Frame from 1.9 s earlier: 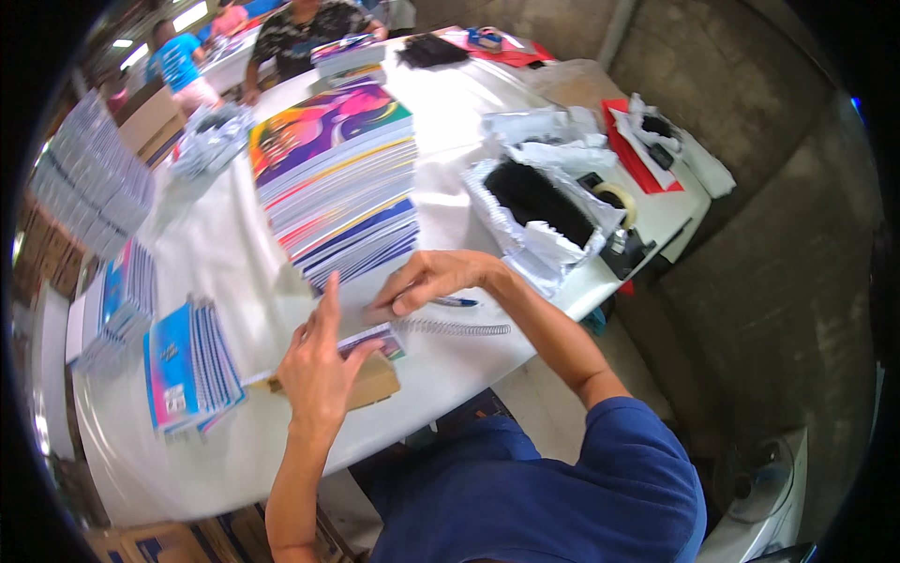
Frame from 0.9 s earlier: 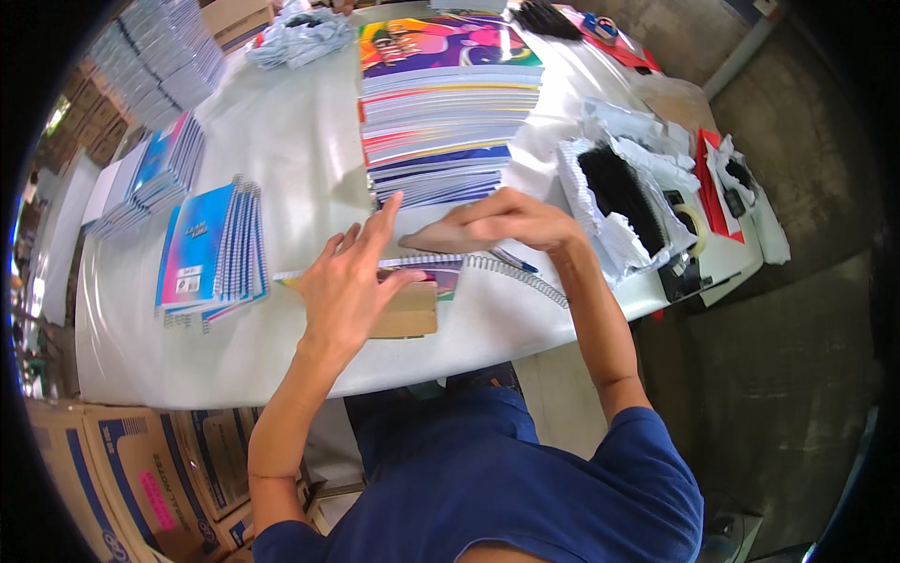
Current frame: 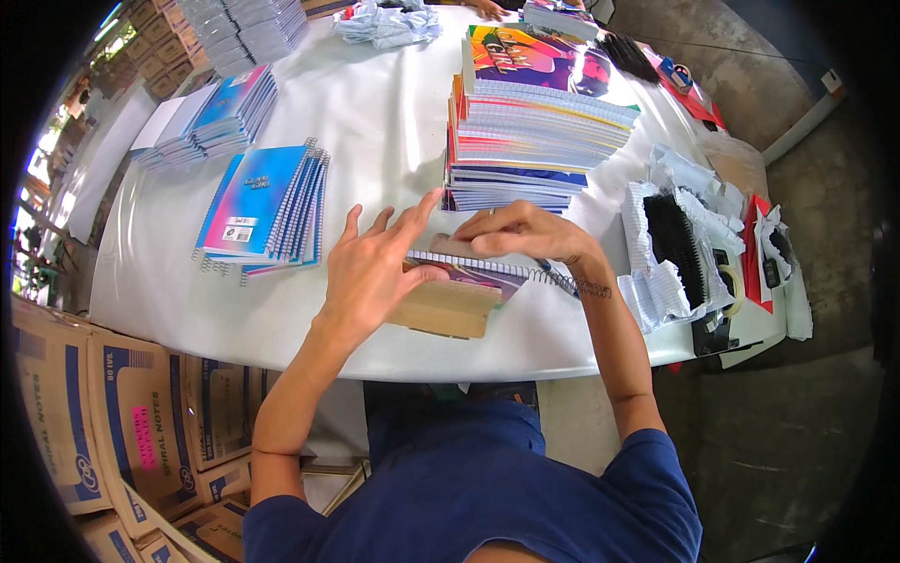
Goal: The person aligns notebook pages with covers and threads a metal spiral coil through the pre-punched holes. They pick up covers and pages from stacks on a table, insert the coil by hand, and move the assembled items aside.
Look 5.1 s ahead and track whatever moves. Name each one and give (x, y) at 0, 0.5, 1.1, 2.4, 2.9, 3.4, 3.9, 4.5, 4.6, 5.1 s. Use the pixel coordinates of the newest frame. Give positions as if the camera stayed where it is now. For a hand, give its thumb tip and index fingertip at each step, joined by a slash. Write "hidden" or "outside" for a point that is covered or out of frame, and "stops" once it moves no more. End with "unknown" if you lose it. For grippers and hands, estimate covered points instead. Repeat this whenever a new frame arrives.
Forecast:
Glam Girl notebook: (447, 273) (443, 267) (439, 270) (424, 242) (421, 240) (395, 230) (232, 173) (225, 177) (217, 179) (262, 197)
metal spiral coil: (506, 267) (474, 256) (446, 254) (481, 256) (478, 250) (414, 215) (231, 166) (149, 198) (170, 206) (221, 206)
brown rubber pad: (461, 246) (441, 226) (418, 232) (498, 251) stops
blue-handled pliers: (557, 277) (557, 277) (557, 277) (543, 291) (495, 316) (513, 282) (550, 250) (562, 252) stops
left hand: (439, 280)/(437, 189) (409, 271)/(370, 177) (390, 254)/(337, 191) (464, 301)/(468, 251) (457, 294)/(468, 243) (396, 243)/(394, 191) (202, 208)/(195, 178) (176, 175)/(203, 144) (186, 164)/(203, 153) (224, 208)/(224, 177)
right hand: (508, 229)/(480, 238) (461, 227)/(446, 228) (432, 209)/(434, 229) (535, 299)/(542, 278) (488, 329)/(490, 297) (508, 284)/(500, 269) (548, 225)/(553, 199) (291, 184)/(257, 168) (282, 184)/(242, 181) (604, 64)/(640, 71)

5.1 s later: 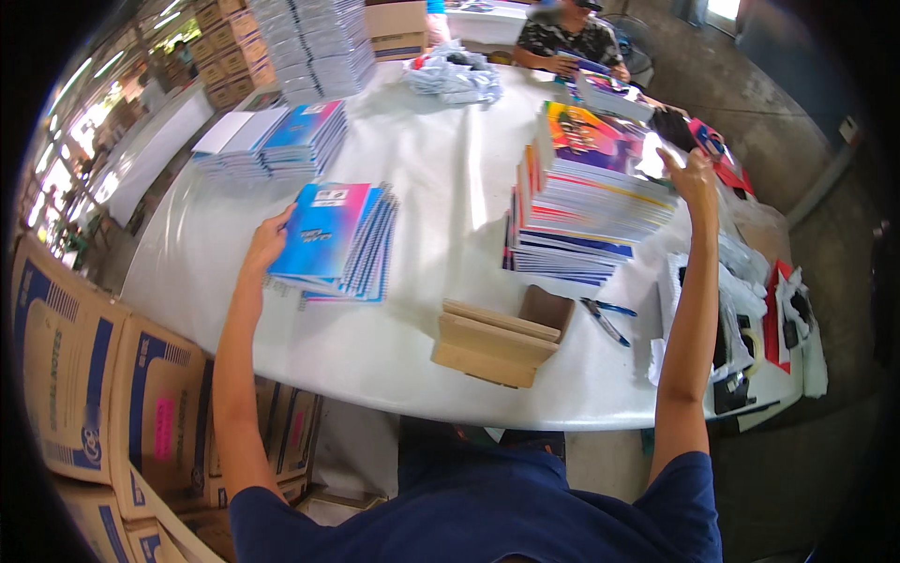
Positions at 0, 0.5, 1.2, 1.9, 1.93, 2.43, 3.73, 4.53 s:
Glam Girl notebook: (607, 144) (616, 144) (491, 322) (489, 318) (489, 318) (484, 323) stops
metal spiral coil: hidden hidden hidden hidden hidden (607, 318) (590, 353) (581, 340)
brown rubber pad: (546, 311) (546, 311) (546, 311) (546, 311) (546, 311) (546, 311) (590, 332) (561, 318)
left hand: (284, 236)/(287, 206) (414, 191)/(409, 138) (448, 311)/(446, 264) (396, 293)/(370, 249) (394, 290)/(368, 246) (557, 334)/(567, 281) (559, 358)/(583, 275) (535, 344)/(554, 255)
right hand: (646, 142)/(675, 147) (666, 151)/(679, 156) (555, 367)/(547, 338) (674, 285)/(676, 285) (678, 283)/(681, 284) (607, 322)/(605, 306) (602, 336)/(577, 319) (585, 325)/(558, 312)

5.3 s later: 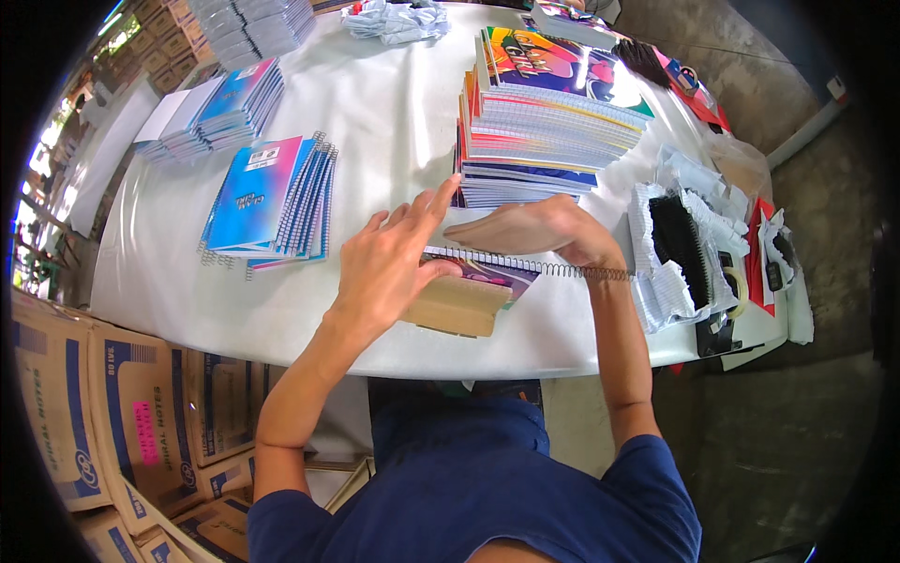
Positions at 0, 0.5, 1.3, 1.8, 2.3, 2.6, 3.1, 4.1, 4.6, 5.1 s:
Glam Girl notebook: (457, 267) (459, 272) (451, 266) (455, 260) (402, 255) (396, 245) (399, 244) (259, 189) stops
Glam Girl notebook: (565, 68) (565, 68) (565, 68) (565, 68) (565, 68) (565, 68) (565, 68) (562, 69) (562, 109) (488, 238)
metal spiral coil: (527, 263) (504, 261) (454, 251) (458, 247) (450, 279) (457, 255) (459, 252) (294, 190) stops
brown rubber pad: (495, 234) (481, 224) (429, 230) (483, 228) (495, 239) stops
blue-handled pliers: (593, 249) (593, 249) (593, 249) (593, 249) (574, 246) (504, 313) (478, 320) (559, 271) stops
left hand: (453, 276)/(458, 178) (423, 268)/(417, 173) (388, 255)/(339, 185) (389, 229)/(402, 202) (428, 314)/(429, 248) (450, 291)/(445, 241) (432, 290)/(449, 238) (309, 210)/(300, 163) (430, 157)/(410, 99) (419, 233)/(438, 208)
right hand: (546, 219)/(501, 224) (492, 226)/(465, 227) (439, 221)/(437, 224) (482, 250)/(475, 224) (570, 257)/(579, 234) (501, 322)/(506, 291) (482, 335)/(485, 322) (640, 90)/(637, 109) (623, 175)/(632, 153) (529, 284)/(538, 268)

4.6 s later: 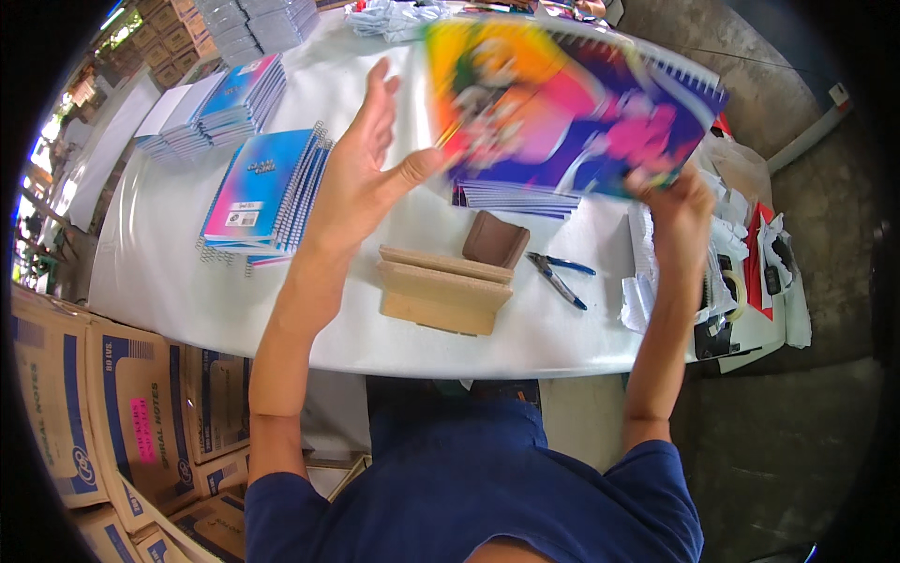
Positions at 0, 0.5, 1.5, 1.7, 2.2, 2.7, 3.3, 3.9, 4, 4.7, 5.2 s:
Glam Girl notebook: (570, 110) (493, 237) (447, 263) (447, 263) (447, 263) (447, 263) (444, 270) (445, 268) (444, 267) (449, 275) (450, 272)
metal spiral coil: hidden hidden hidden hidden hidden (609, 237) (579, 278) (574, 280) (570, 282) (562, 303) (565, 298)
brown rubber pad: (495, 241) (495, 241) (495, 241) (495, 241) (495, 241) (495, 241) (495, 241) (495, 241) (495, 241) (508, 235) (534, 273)
left hand: (437, 153)/(417, 95) (424, 230)/(443, 205) (339, 242)/(311, 198) (329, 235)/(302, 191) (334, 234)/(299, 186) (529, 278)/(527, 195) (539, 287)/(552, 238) (538, 293)/(552, 241) (537, 293)/(551, 242) (532, 325)/(572, 256) (522, 302)/(536, 200)
right hand: (628, 177)/(637, 155) (531, 284)/(541, 268) (654, 223)/(658, 220) (657, 215)/(664, 222) (663, 216)/(668, 221) (615, 238)/(611, 225) (563, 287)/(568, 271) (566, 288)/(564, 273) (565, 290)/(562, 276) (517, 256)/(505, 231) (569, 280)/(543, 269)

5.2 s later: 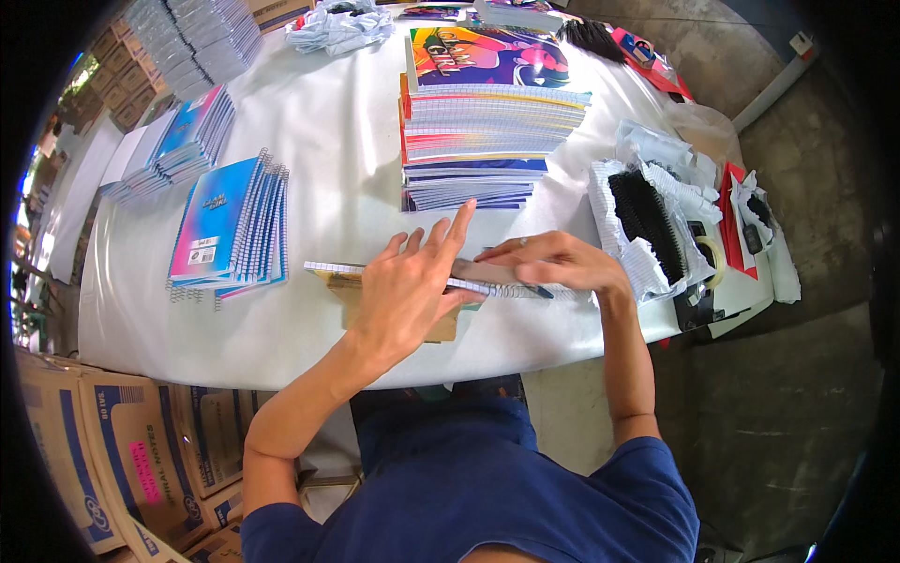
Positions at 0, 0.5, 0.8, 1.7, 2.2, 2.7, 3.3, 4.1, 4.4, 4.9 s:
Glam Girl notebook: (401, 281) (398, 278) (401, 278) (408, 279) (407, 273) (408, 268) (407, 265) (348, 261) (352, 260) (247, 205)
metal spiral coil: (520, 291) (501, 285) (519, 271) (461, 269) (430, 264) (410, 257) (410, 250) (407, 260) (412, 258) (248, 164)
brown rubber pad: (485, 270) (471, 264) (452, 252) (416, 253) (387, 247) (385, 222) (417, 225) (438, 241) stops
blue-handled pliers: (534, 289) (534, 289) (534, 289) (534, 289) (534, 289) (534, 289) (534, 289) (463, 314) (431, 317) (501, 244)
left hand: (477, 302)/(471, 196) (461, 292)/(454, 194) (447, 290)/(440, 193) (400, 285)/(383, 194) (369, 277)/(319, 188) (349, 265)/(301, 204) (330, 234)/(347, 218) (410, 297)/(393, 252) (403, 298)/(394, 248) (229, 204)/(201, 149)
right hand: (520, 273)/(495, 264) (526, 267)/(491, 256) (512, 255)/(476, 252) (444, 253)/(431, 246) (428, 225)/(409, 235) (400, 228)/(400, 236) (426, 243)/(419, 218) (462, 323)/(463, 290) (438, 333)/(437, 303) (493, 256)/(496, 240)

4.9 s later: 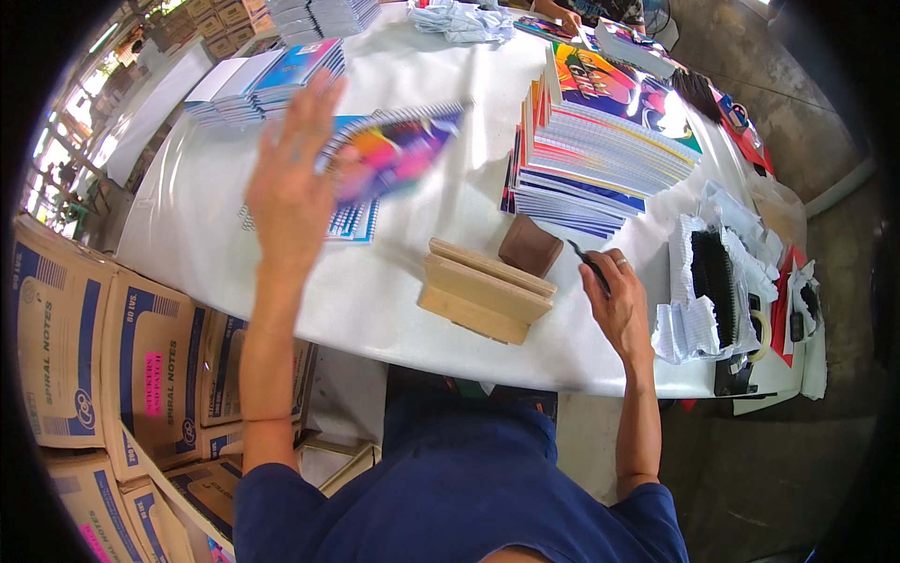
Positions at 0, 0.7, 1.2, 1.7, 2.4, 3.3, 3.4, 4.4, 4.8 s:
Glam Girl notebook: (382, 155) (351, 90) (302, 171) (306, 162) stops
Glam Girl notebook: (623, 93) (623, 93) (623, 93) (636, 106) (656, 97) (495, 276) (495, 274) (506, 270) (487, 274)
metal spiral coil: (394, 117) (260, 76) (260, 182) hidden hidden hidden hidden hidden hidden
blue-handled pliers: (591, 267) (599, 284) stops
left hand: (359, 148)/(350, 84) (221, 141)/(269, 101) (272, 170)/(274, 154) (346, 117)/(351, 80) (541, 107)/(530, 51) (445, 257)/(443, 198) (446, 259)/(439, 198) (416, 222)/(381, 160) (568, 303)/(592, 258)
right hand: (581, 276)/(586, 262) (429, 133)/(430, 118) (478, 122)/(465, 95) (686, 126)/(705, 149) (709, 114)/(722, 120) (540, 325)/(562, 283) (533, 328)/(556, 285) (711, 239)/(711, 240) (595, 295)/(600, 277)

